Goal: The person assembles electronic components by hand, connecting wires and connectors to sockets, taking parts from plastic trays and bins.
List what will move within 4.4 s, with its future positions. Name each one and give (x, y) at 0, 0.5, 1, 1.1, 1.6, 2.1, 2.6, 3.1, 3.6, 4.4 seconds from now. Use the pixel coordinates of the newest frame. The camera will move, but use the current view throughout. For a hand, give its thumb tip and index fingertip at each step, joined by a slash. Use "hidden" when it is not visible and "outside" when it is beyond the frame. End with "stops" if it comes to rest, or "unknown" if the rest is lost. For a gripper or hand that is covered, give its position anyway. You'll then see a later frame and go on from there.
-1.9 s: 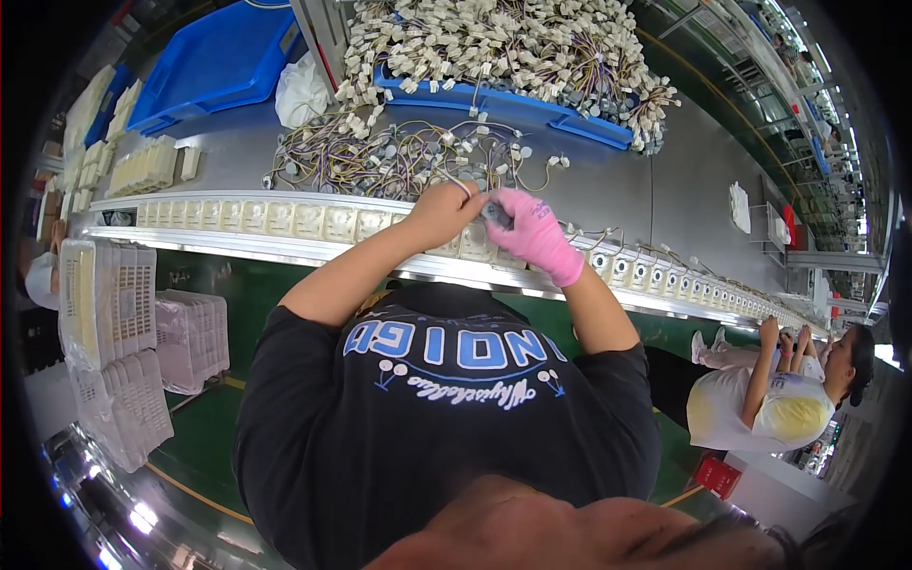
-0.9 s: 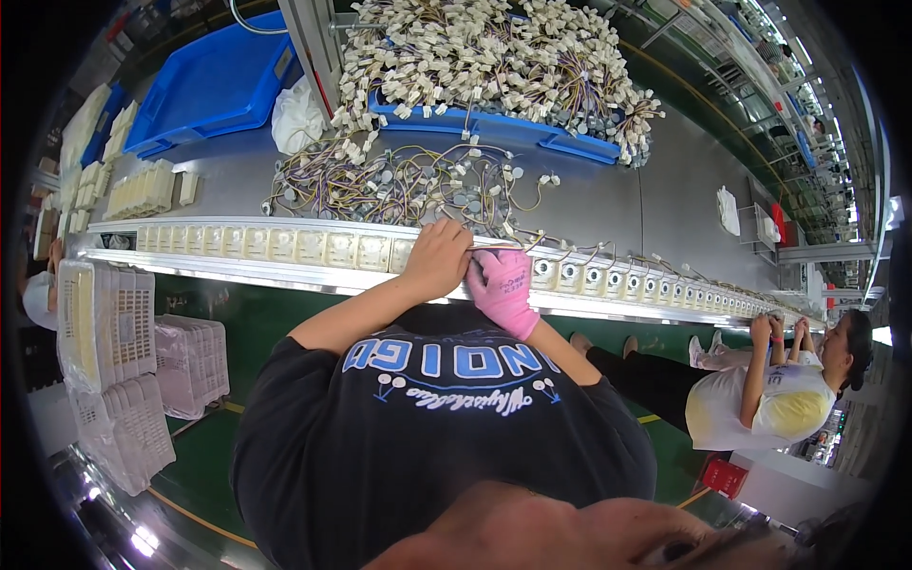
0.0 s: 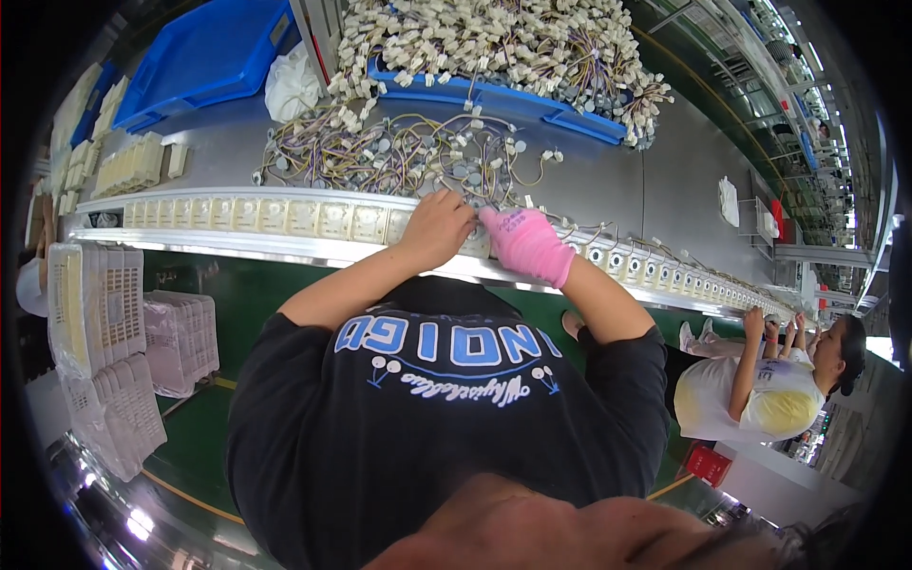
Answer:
small round motor with colored wires: hidden hidden hidden hidden hidden (429, 95) (437, 141) (426, 197) (434, 206) (426, 194)
left hand: (471, 228)/(468, 219) (471, 225)/(471, 219) (471, 229)/(474, 220) (471, 229)/(475, 221) (474, 233)/(474, 224) (476, 151)/(466, 124) (450, 145)/(473, 159) (438, 212)/(426, 211) (434, 222)/(438, 211) (433, 227)/(436, 219)
right hand: (496, 244)/(495, 222) (484, 230)/(486, 222) (493, 232)/(497, 224) (497, 231)/(498, 225) (496, 176)/(509, 179) (486, 133)/(488, 144) (464, 170)/(470, 144) (439, 229)/(451, 214) (442, 241)/(444, 225) (456, 225)/(454, 206)

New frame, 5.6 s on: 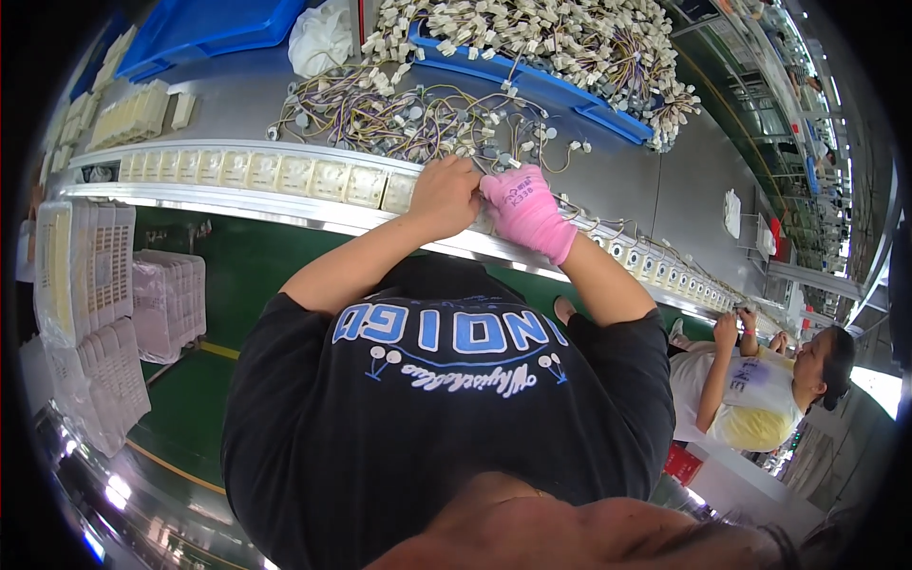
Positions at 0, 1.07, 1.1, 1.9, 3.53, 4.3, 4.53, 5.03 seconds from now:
small round motor with colored wires: (482, 192) (500, 204) (500, 204) (500, 204) (500, 204) (500, 204) (500, 204) hidden
small round motor with colored wires: hidden (476, 145) (474, 141) (484, 99) (438, 184) (438, 195) (430, 195) (445, 185)
left hand: (475, 197)/(473, 190) (473, 203)/(472, 196) (473, 203)/(473, 196) (480, 123)/(477, 87) (432, 192)/(429, 184) (435, 194)/(436, 181) (434, 200)/(440, 183) (434, 192)/(434, 187)
right hand: (491, 204)/(494, 197) (472, 145)/(480, 142) (470, 143)/(478, 140) (489, 105)/(492, 103) (447, 210)/(444, 193) (442, 209)/(444, 190) (439, 220)/(436, 195) (460, 201)/(458, 181)

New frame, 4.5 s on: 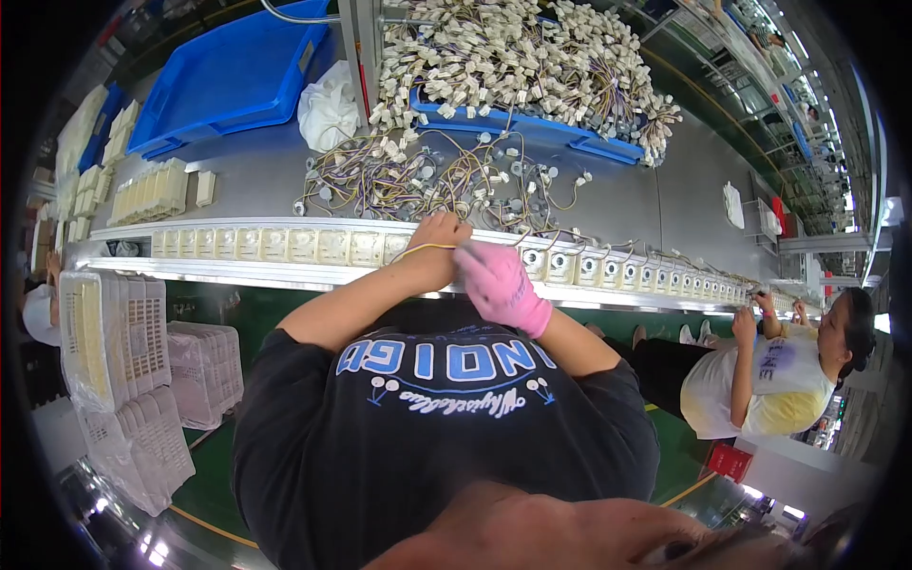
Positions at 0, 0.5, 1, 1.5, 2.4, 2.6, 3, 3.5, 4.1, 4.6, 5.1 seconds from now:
small round motor with colored wires: (459, 249) (470, 238) (469, 235) (465, 234) (472, 234) (465, 252) (465, 252) (465, 252) hidden hidden hidden
small round motor with colored wires: hidden hidden hidden hidden hidden (498, 163) (493, 138) (498, 148) (444, 213) (439, 238) (444, 240)
left hand: (460, 252)/(463, 236) (459, 244)/(458, 240) (464, 244)/(463, 236) (463, 241)/(462, 234) (467, 246)/(468, 237) (469, 246)/(467, 238) (461, 209)/(454, 170) (429, 173)/(432, 182) (433, 204)/(423, 214) (435, 246)/(431, 238) (436, 248)/(437, 229)
right hand: (470, 270)/(463, 248) (485, 250)/(480, 232) (481, 245)/(484, 229) (477, 248)/(475, 234) (485, 241)/(492, 239) (490, 176)/(496, 177) (517, 104)/(521, 125) (514, 144)/(508, 152) (439, 220)/(442, 200) (442, 261)/(442, 244) (446, 255)/(446, 243)

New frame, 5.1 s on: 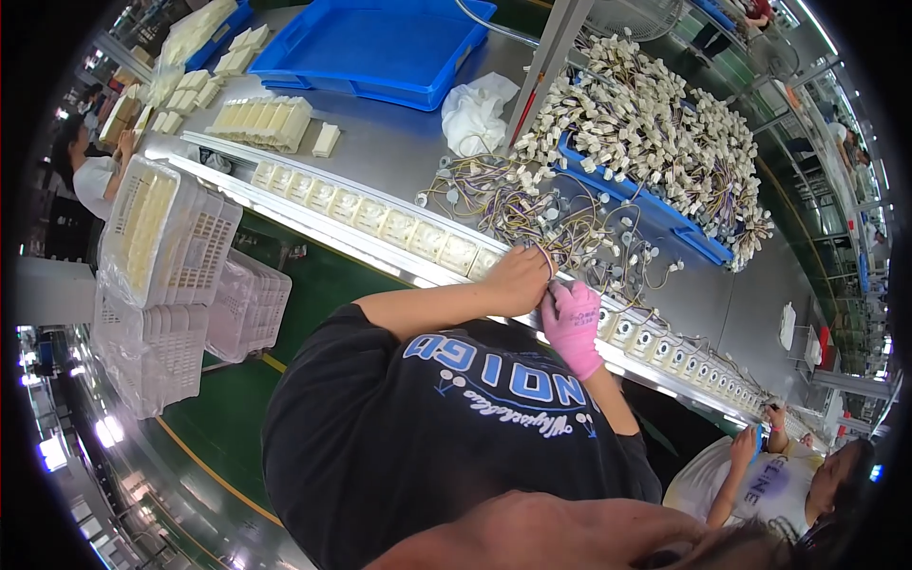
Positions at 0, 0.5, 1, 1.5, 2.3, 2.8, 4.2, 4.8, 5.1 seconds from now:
small round motor with colored wires: hidden hidden hidden hidden hidden hidden (570, 198) (545, 225) (537, 237)
left hand: (541, 288)/(547, 271) (541, 285)/(539, 279) (548, 286)/(546, 278) (545, 281)/(544, 276) (546, 281)/(551, 274) (548, 288)/(552, 278) (559, 217)/(555, 197) (554, 198)/(569, 214) (542, 218)/(521, 236)
right hand: (549, 298)/(553, 288) (562, 288)/(558, 267) (571, 290)/(575, 279) (559, 287)/(564, 278) (563, 294)/(566, 286) (565, 283)/(575, 280) (568, 197)/(571, 202) (540, 228)/(543, 220) (539, 249)/(545, 229)

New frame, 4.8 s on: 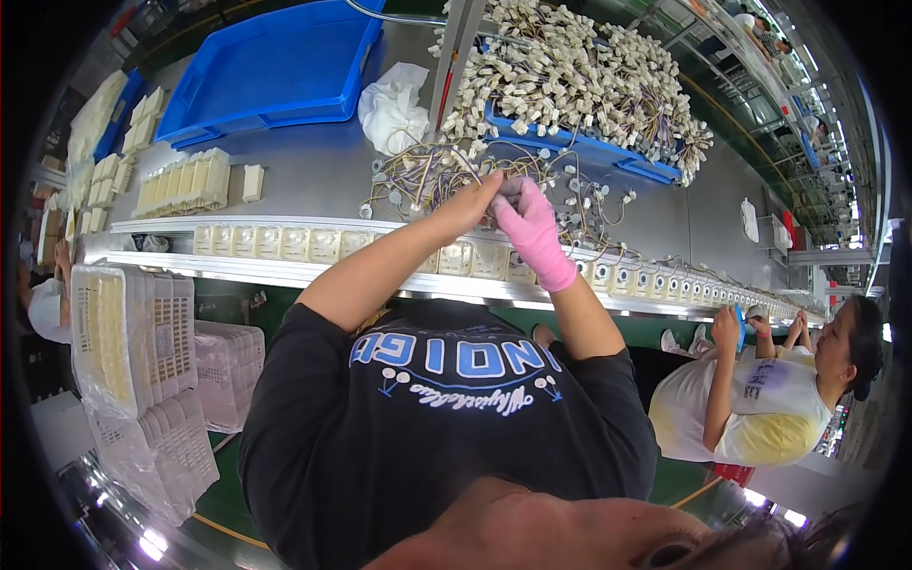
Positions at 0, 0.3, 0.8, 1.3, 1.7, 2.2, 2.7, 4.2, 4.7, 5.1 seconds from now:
small round motor with colored wires: (497, 197) (493, 210) (491, 248) (486, 247) (487, 250) (488, 249) (489, 248) (487, 240) (493, 238) (497, 246)
left hand: (499, 168)/(516, 178) (492, 191)/(476, 214) (489, 248)/(478, 242) (481, 248)/(480, 240) (483, 249)/(480, 240) (482, 247)/(478, 241) (485, 247)/(482, 238) (486, 245)/(482, 239) (486, 242)/(485, 236) (481, 250)/(484, 240)
right hand: (494, 201)/(494, 192) (499, 222)/(498, 200) (496, 257)/(496, 242) (492, 265)/(488, 244) (489, 261)/(491, 248) (490, 259)/(492, 252) (489, 262)/(491, 251) (497, 252)/(495, 239) (498, 244)/(498, 238) (504, 249)/(508, 243)

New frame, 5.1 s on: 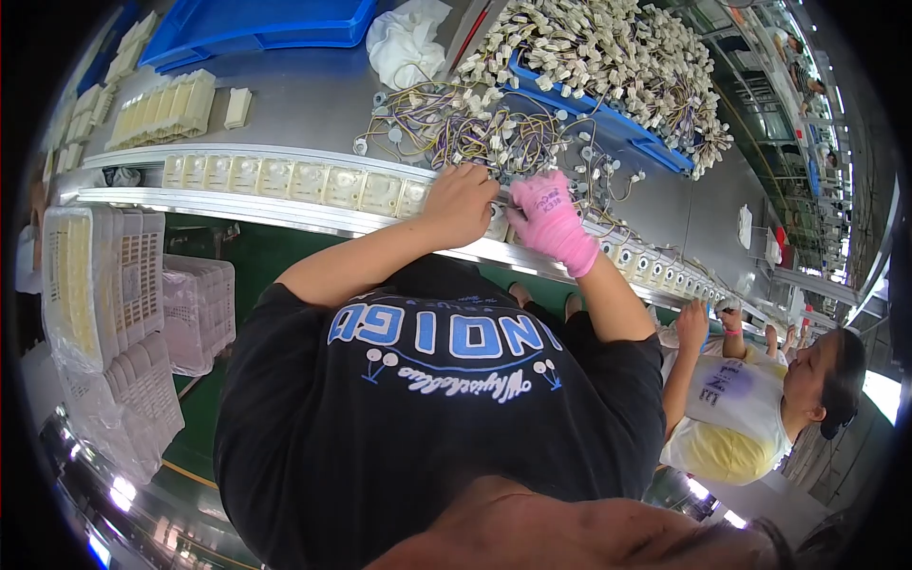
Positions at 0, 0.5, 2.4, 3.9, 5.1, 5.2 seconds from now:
small round motor with colored wires: (503, 204) (526, 222) hidden hidden hidden hidden
small round motor with colored wires: hidden hidden (454, 197) (478, 173) (464, 187) (464, 187)
left hand: (485, 205)/(489, 195) (487, 206)/(486, 196) (452, 200)/(453, 191) (456, 194)/(453, 185) stops
right hand: (509, 208)/(514, 203) (541, 129)/(544, 105) (463, 219)/(469, 204) (516, 155)/(510, 150) (475, 205)/(476, 190) (475, 204)/(476, 189)

